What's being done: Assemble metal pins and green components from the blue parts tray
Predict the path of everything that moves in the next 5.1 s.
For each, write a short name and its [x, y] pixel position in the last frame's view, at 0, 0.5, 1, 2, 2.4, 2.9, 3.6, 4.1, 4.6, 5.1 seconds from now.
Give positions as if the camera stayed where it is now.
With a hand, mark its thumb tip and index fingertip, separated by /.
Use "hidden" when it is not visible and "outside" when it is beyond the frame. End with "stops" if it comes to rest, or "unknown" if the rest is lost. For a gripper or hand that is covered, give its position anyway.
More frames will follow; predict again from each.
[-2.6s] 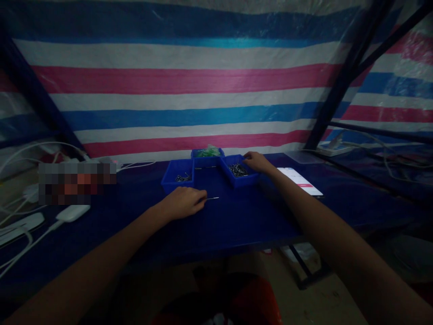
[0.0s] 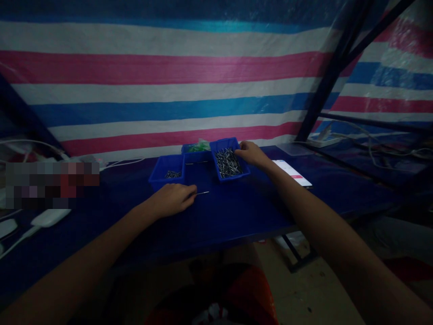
blue tray of metal pins: [229, 160] [230, 160] [230, 161] [230, 163] [236, 169] [232, 166] stops
thin metal pin: [202, 193] [203, 194] [202, 194] [203, 193] [202, 194] [195, 187] [200, 186] stops
left hand: [194, 197]/[192, 199] [194, 198]/[193, 199] [194, 197]/[192, 199] [193, 198]/[192, 199] [193, 197]/[193, 199] [194, 193]/[194, 193] [194, 188]/[194, 190] [197, 189]/[199, 185] [195, 191]/[196, 188] [196, 192]/[195, 191]
right hand: [236, 152]/[238, 153] [236, 152]/[239, 152] [236, 151]/[238, 153] [237, 149]/[240, 155] [241, 156]/[245, 162] [203, 184]/[199, 183] [208, 187]/[208, 189] [203, 186]/[202, 190] [201, 191]/[199, 190] [204, 189]/[205, 191]

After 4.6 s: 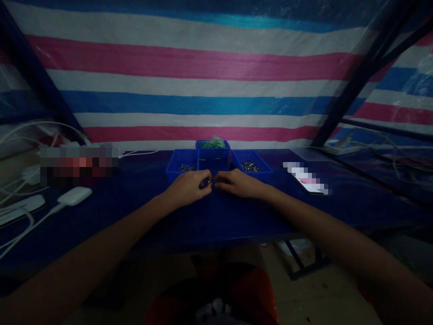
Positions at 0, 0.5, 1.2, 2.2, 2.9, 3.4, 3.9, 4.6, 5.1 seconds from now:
thin metal pin: [211, 183] [214, 182] [213, 182] [215, 182] [215, 180] [215, 181] [216, 173] [231, 153] hidden
left hand: [210, 186]/[210, 183] [210, 186]/[209, 185] [207, 187]/[207, 186] [209, 185]/[209, 184] [210, 185]/[208, 186] [209, 182]/[206, 185] [208, 178]/[205, 178] [206, 189]/[200, 189] [204, 188]/[198, 190]
right hand: [216, 186]/[214, 185] [219, 185]/[219, 186] [222, 182]/[223, 185] [223, 184]/[224, 186] [221, 178]/[223, 181] [223, 185]/[224, 187] [227, 173]/[227, 177] [236, 156]/[232, 156] [203, 161]/[202, 161]

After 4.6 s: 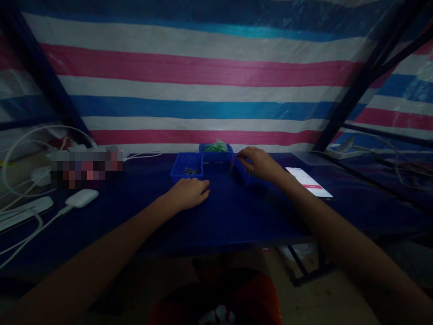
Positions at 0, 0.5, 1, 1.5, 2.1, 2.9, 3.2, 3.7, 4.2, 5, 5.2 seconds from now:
thin metal pin: [208, 162] hidden hidden hidden hidden [214, 176] [214, 176] [218, 181] [216, 184] [219, 186] [221, 188]
left hand: [210, 192]/[204, 192] [209, 191]/[203, 193] [210, 193]/[204, 194] [210, 193]/[206, 193] [210, 194]/[206, 194] [211, 193]/[205, 194] [211, 194]/[205, 195] [212, 191]/[205, 192] [213, 190]/[211, 191] stops
right hand: [240, 160]/[236, 159] [207, 164]/[205, 164] [212, 168]/[211, 168] [216, 164]/[215, 165] [221, 170]/[214, 170] [218, 182]/[215, 180] [218, 180]/[217, 180] [220, 185]/[218, 186] [219, 188]/[216, 190] [221, 191]/[219, 192] [221, 191]/[217, 192]

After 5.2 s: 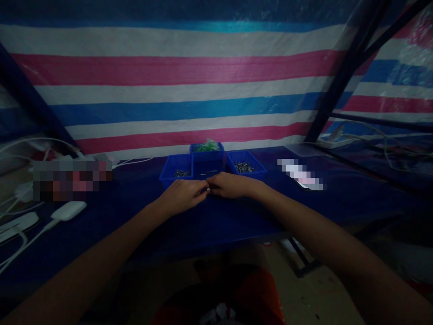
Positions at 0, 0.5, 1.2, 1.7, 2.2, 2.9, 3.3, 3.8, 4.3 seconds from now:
left hand: [205, 194]/[203, 195] [202, 194]/[199, 195] [203, 189]/[201, 189] [204, 188]/[203, 187] [205, 190]/[205, 189] [201, 192]/[199, 192] [202, 188]/[201, 186] [204, 189]/[204, 186] [201, 189]/[200, 188]
right hand: [212, 192]/[209, 193] [209, 188]/[208, 189] [214, 190]/[213, 190] [211, 190]/[209, 190] [209, 192]/[204, 190] [208, 186]/[206, 187] [213, 187]/[210, 188] [210, 189]/[208, 189] [209, 184]/[208, 185]

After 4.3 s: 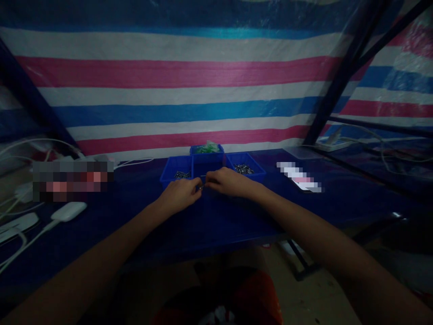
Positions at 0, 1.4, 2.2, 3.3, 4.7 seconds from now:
left hand: [201, 191]/[200, 189] [201, 190]/[202, 190] [193, 177]/[194, 172] [201, 195]/[198, 195] [201, 196]/[198, 195]

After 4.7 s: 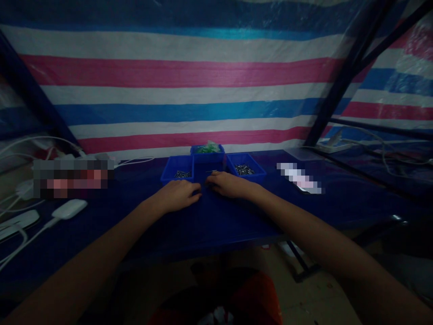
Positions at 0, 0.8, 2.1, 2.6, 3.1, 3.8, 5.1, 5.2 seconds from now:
left hand: [201, 195]/[198, 195] [200, 195]/[199, 195] [202, 188]/[201, 185] [203, 189]/[201, 189] stops
right hand: [214, 187]/[207, 186] [211, 187]/[204, 183] [206, 180]/[200, 170] [203, 181]/[198, 173] [201, 180]/[198, 172] [213, 188]/[206, 189] stops

